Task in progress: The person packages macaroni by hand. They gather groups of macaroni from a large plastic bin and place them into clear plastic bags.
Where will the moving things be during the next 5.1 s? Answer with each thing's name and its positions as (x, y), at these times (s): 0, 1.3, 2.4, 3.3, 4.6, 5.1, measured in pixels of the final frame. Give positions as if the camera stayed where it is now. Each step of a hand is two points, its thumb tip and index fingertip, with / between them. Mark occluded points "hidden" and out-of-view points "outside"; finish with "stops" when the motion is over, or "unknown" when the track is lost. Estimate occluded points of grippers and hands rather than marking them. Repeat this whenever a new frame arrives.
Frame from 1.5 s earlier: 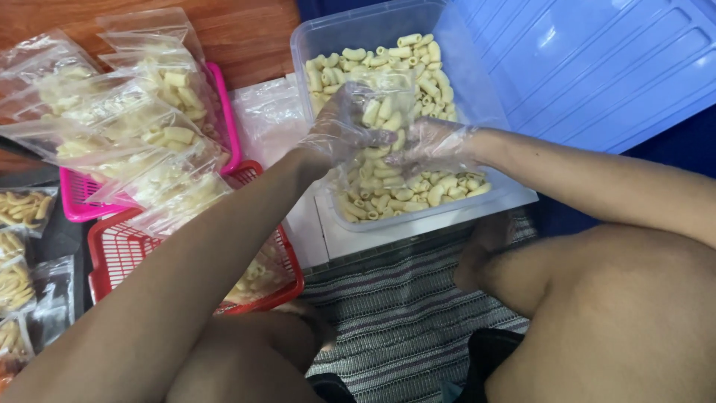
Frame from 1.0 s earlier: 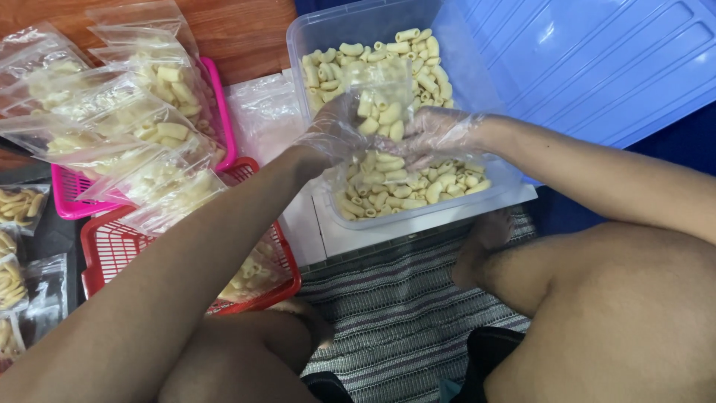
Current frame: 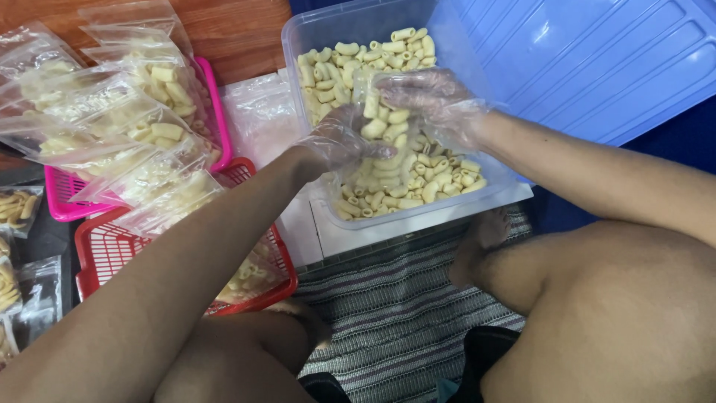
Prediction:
clear zip bag filled with macaroni: (384, 129) (390, 153) (391, 152) (368, 132) (386, 163) (373, 154)
left hand: (396, 154)/(398, 126) (361, 121)/(363, 118) (361, 109)/(358, 123) (322, 112)/(328, 120) (371, 118)/(377, 130) (358, 114)/(354, 128)
right hand: (387, 103)/(379, 87) (386, 117)/(380, 108) (408, 111)/(417, 120) (383, 93)/(383, 96) (389, 129)/(391, 137) (379, 130)/(379, 123)

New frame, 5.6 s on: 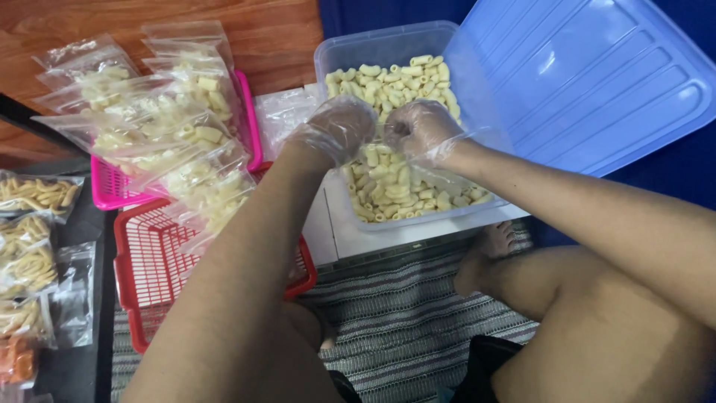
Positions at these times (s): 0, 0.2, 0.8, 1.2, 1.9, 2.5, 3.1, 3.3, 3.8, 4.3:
clear zip bag filled with macaroni: (383, 166) (379, 166) (381, 169) (373, 158) (359, 145) (290, 102) (238, 165) (237, 170) (205, 196) (199, 196)
left hand: (371, 130)/(366, 130) (368, 140)/(363, 137) (369, 148)/(361, 138) (354, 141)/(346, 130) (330, 139)/(330, 144) (231, 153)/(225, 144) (195, 219)/(177, 202) (195, 222)/(174, 196) (189, 238)/(174, 229) (205, 215)/(205, 201)
right hand: (386, 141)/(387, 136) (383, 142)/(385, 136) (379, 147)/(382, 143) (366, 132)/(366, 122) (364, 126)/(361, 122) (309, 73)/(311, 78) (243, 139)/(244, 139) (247, 147)/(247, 144) (222, 168)/(221, 170) (235, 213)/(233, 206)

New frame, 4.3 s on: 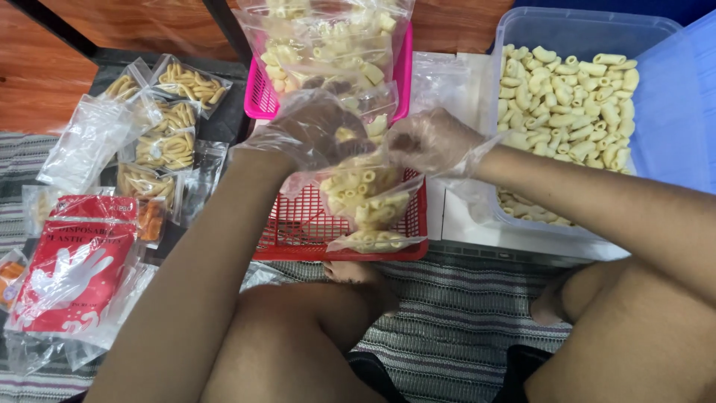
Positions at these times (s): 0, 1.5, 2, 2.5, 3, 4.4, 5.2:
clear zip bag filled with macaroni: (364, 129) hidden hidden hidden hidden (387, 117) (387, 117)
clear plastic zip bag: hidden (441, 87) (441, 87) (441, 87) (458, 78) (653, 123) (649, 112)
left hand: (371, 149)/(367, 135) (416, 123)/(403, 89) (400, 120)/(398, 90) (400, 130)/(393, 104) (398, 125)/(398, 99) (631, 138)/(606, 123) (589, 129)/(597, 114)
right hand: (386, 157)/(387, 150) (432, 147)/(428, 137) (439, 141)/(433, 135) (448, 154)/(440, 142) (448, 111)/(449, 121) (579, 212)/(662, 73) (564, 168)/(617, 56)

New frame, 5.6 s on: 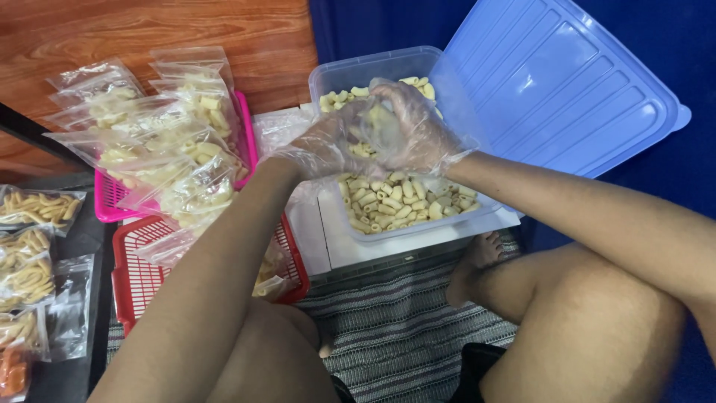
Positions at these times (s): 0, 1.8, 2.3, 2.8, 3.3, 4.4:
clear plastic zip bag: (375, 129) (358, 112) (362, 114) (371, 127) (383, 115) (399, 127)
left hand: (382, 174)/(377, 102) (368, 138)/(335, 76) (362, 153)/(336, 82) (397, 165)/(385, 80) (400, 133)/(386, 75) (405, 161)/(409, 83)
right hand: (370, 171)/(366, 95) (387, 145)/(384, 103) (400, 128)/(387, 123) (390, 145)/(371, 120) (385, 154)/(389, 122) (418, 193)/(400, 170)

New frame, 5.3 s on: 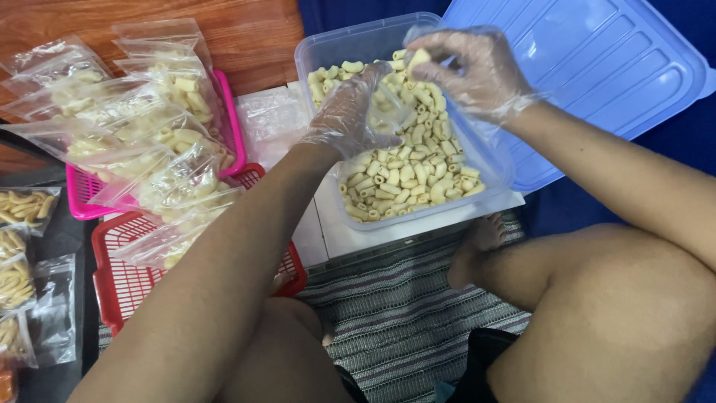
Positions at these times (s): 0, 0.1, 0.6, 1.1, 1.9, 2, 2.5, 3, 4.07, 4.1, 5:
left hand: (401, 142)/(385, 66) (403, 143)/(383, 67) (401, 139)/(386, 72) (399, 142)/(386, 73) (394, 141)/(384, 78) (396, 143)/(384, 78) (394, 142)/(381, 72) (399, 140)/(382, 85) (388, 141)/(376, 89) stops
right hand: (413, 70)/(408, 51) (407, 81)/(400, 53) (422, 178)/(404, 157) (426, 144)/(421, 150) (432, 149)/(416, 131) (412, 174)/(401, 168) (426, 125)/(427, 125) (426, 46)/(420, 58) (407, 142)/(404, 133) (410, 132)/(406, 122) (449, 155)/(434, 150)

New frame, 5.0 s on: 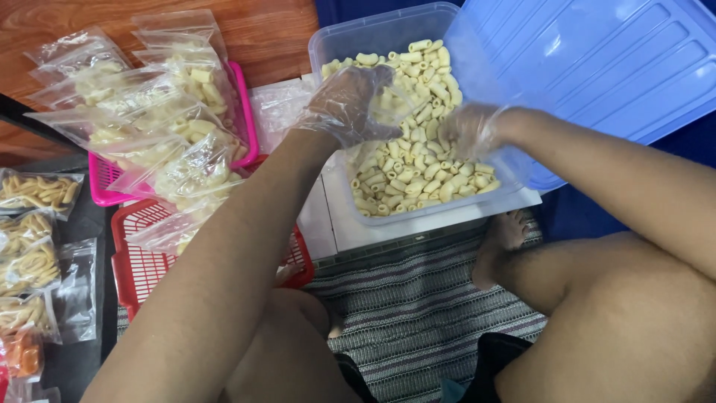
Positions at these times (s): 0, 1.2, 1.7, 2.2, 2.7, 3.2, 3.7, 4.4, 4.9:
clear plastic zip bag: (390, 106) (394, 108) (387, 106) (388, 108) (391, 108) (390, 96) (389, 87) (379, 94) (379, 88)
small handful of macaroni: hidden hidden (428, 93) (419, 87) (430, 68) hidden hidden hidden hidden
left hand: (399, 134)/(390, 82) (401, 140)/(392, 72) (397, 142)/(384, 68) (399, 141)/(385, 73) (402, 136)/(385, 85) (410, 79)/(397, 47) (411, 113)/(382, 43) (396, 122)/(380, 52) (396, 108)/(373, 44)
right hand: (461, 151)/(446, 146) (425, 164)/(430, 166) (425, 110)/(422, 102) (407, 99)/(400, 88) (408, 69)/(405, 53) (382, 139)/(378, 113) (426, 162)/(425, 124) (417, 161)/(373, 141) (393, 133)/(400, 126)

